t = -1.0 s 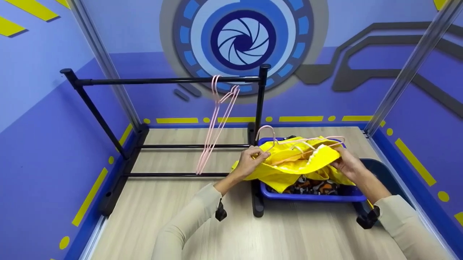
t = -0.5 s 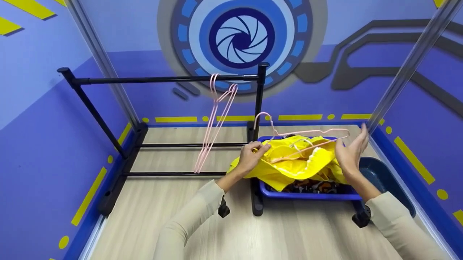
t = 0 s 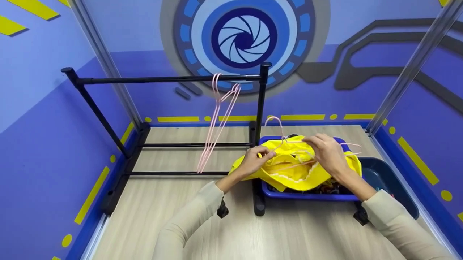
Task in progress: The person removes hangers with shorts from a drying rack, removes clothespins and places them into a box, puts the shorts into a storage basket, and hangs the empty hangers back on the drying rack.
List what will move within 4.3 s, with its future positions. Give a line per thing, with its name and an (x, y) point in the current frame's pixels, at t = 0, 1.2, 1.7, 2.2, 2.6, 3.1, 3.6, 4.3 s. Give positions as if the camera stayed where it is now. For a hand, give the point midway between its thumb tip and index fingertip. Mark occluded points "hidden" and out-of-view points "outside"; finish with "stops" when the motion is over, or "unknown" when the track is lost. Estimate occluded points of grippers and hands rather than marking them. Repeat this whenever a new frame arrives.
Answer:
pink wire hanger: (302, 154) (338, 148) (306, 151) (275, 143) (255, 135) (239, 124) (228, 127) (220, 125)
yellow shorts: (297, 165) (300, 166) (297, 168) (287, 164) stops
left hand: (275, 159) (255, 178) (254, 176) (198, 89) (175, 81) (172, 86) (171, 86) (177, 87)
right hand: (307, 144) (342, 145) (310, 139) (279, 133) (256, 127) (241, 119) (230, 122) (221, 127)

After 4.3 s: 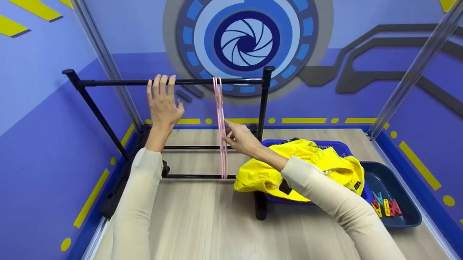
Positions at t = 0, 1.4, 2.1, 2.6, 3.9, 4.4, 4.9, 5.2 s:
yellow shorts: (298, 169) (303, 172) (318, 147) (325, 139) (314, 145) (305, 170) stops
left hand: (179, 90) (259, 180) (264, 142) (261, 131) (277, 129) (283, 165) (289, 173) (289, 174)
right hand: (224, 131) (331, 178) (362, 106) (373, 102) unknown

